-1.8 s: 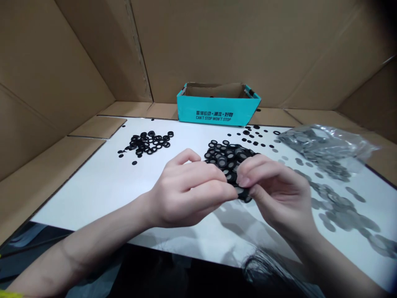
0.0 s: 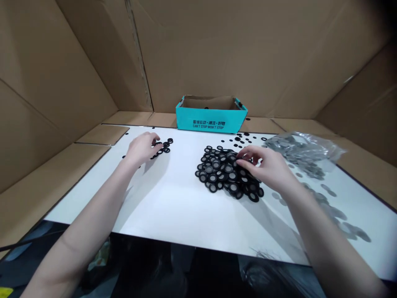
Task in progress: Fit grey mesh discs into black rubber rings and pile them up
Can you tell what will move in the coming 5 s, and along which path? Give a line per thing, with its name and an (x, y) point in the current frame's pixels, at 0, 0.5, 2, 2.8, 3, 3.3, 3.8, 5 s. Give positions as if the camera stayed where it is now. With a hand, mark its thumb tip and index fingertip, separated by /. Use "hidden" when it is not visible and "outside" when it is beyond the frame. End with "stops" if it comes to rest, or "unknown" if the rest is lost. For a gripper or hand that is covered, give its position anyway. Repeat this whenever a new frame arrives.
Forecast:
black rubber ring: hidden hidden (169, 140) (206, 164) (207, 167) stops
grey mesh disc: hidden hidden (250, 154) (207, 165) (208, 167) stops
left hand: (161, 144)/(159, 142) (153, 145)/(149, 143) (171, 139)/(171, 139) (208, 169)/(205, 161) (208, 168)/(208, 168) (206, 165)/(205, 172) (203, 173)/(200, 178) (208, 172)/(206, 177)
right hand: (239, 160)/(239, 160) (294, 182)/(294, 181) (251, 155)/(249, 156) (210, 163)/(209, 166) (212, 165)/(212, 173) (210, 168)/(213, 174) (211, 170)/(216, 179) (212, 169)/(216, 177)

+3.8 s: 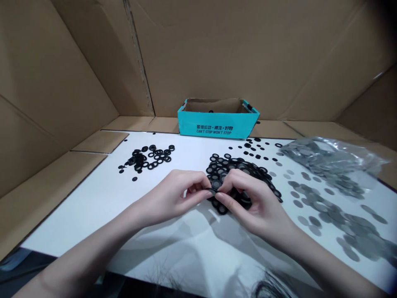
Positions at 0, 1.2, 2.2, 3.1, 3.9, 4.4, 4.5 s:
black rubber ring: (213, 192) (215, 189) (215, 193) (214, 189) (216, 188) (221, 190) (220, 193)
grey mesh disc: (213, 191) (215, 189) (215, 193) (214, 189) (216, 188) (221, 190) (220, 193)
left hand: (210, 194)/(206, 199) (216, 194)/(214, 199) (211, 197)/(210, 200) (218, 194)/(217, 199) (216, 191)/(216, 193) (231, 208)/(224, 187) (235, 211)/(224, 191)

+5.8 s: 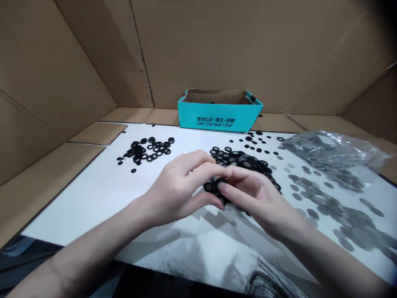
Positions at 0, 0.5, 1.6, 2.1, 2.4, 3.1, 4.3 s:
black rubber ring: hidden hidden hidden (154, 145) (179, 150) (204, 170) (219, 176)
grey mesh disc: hidden hidden hidden (318, 191) (298, 174) (211, 173) (220, 176)
left hand: (228, 195)/(227, 179) (207, 173)/(221, 161) (153, 148)/(154, 149) (155, 141)/(155, 143) (176, 146)/(175, 146) (207, 166)/(203, 170) (219, 174)/(216, 179)
right hand: (215, 183)/(217, 190) (223, 177)/(225, 181) (310, 192)/(313, 193) (321, 191)/(325, 196) (308, 174)/(305, 178) (213, 170)/(220, 172) (222, 180)/(228, 189)

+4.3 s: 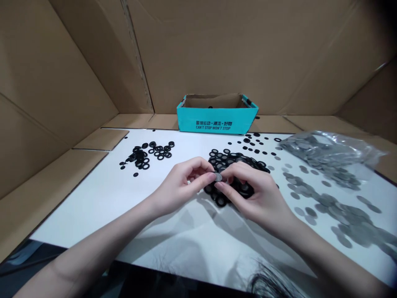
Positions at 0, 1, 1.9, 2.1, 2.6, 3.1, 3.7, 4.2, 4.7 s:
black rubber ring: (216, 177) (216, 182) (217, 183) (215, 186) (213, 187) (212, 187) (212, 186) (214, 182) (217, 184)
grey mesh disc: (218, 177) (216, 181) (217, 183) (215, 186) (213, 187) (212, 187) (212, 186) (214, 182) (217, 184)
left hand: (216, 175)/(213, 180) (214, 182)/(213, 187) (217, 186)/(215, 192) (214, 190)/(210, 195) (212, 190)/(211, 193) (210, 191)/(209, 192) (211, 192)/(209, 193) (212, 184)/(210, 187) (220, 193)/(221, 183)
right hand: (219, 181)/(225, 189) (221, 181)/(224, 190) (221, 182)/(226, 194) (221, 185)/(231, 200) (220, 184)/(222, 195) (220, 184)/(227, 197) (220, 185)/(227, 198) (222, 183)/(229, 196) (219, 182)/(222, 195)

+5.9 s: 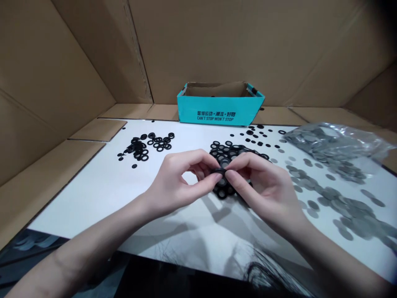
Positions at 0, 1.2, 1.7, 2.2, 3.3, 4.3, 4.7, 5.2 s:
black rubber ring: (221, 171) (220, 170) (224, 176) (219, 175) (222, 182) (219, 179) stops
grey mesh disc: (221, 171) (220, 170) (224, 176) (219, 175) (222, 182) (219, 179) stops
left hand: (221, 178)/(218, 176) (221, 176)/(219, 178) (239, 194)/(230, 173) (226, 180)/(220, 173) (230, 192)/(226, 175) (220, 184)/(227, 176) (221, 178)/(223, 171) (225, 189)/(223, 172)
right hand: (225, 171)/(230, 178) (226, 172)/(229, 178) (226, 171)/(229, 185) (217, 180)/(219, 178) (219, 179)/(216, 186) (213, 181)/(219, 186) (214, 177)/(214, 181) (213, 178)/(213, 184)

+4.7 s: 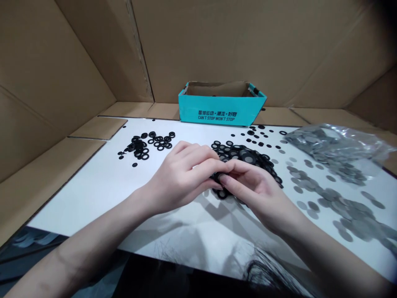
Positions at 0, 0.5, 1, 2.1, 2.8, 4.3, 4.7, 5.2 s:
black rubber ring: hidden hidden hidden (160, 143) (160, 141) (219, 168) (218, 172) (217, 176)
grey mesh disc: hidden hidden hidden hidden (333, 185) (220, 167) (219, 171) (217, 175)
left hand: (223, 177)/(225, 171) (226, 189)/(224, 172) (213, 177)/(227, 177) (160, 146)/(161, 144) (161, 141)/(161, 141) (220, 171)/(216, 168) (217, 169)/(212, 173) (211, 173)/(210, 179)
right hand: (215, 177)/(215, 180) (214, 178)/(214, 183) (216, 180)/(219, 187) (317, 179)/(320, 176) (332, 184)/(336, 188) (222, 168)/(225, 176) (219, 175)/(224, 182) (221, 177)/(230, 188)

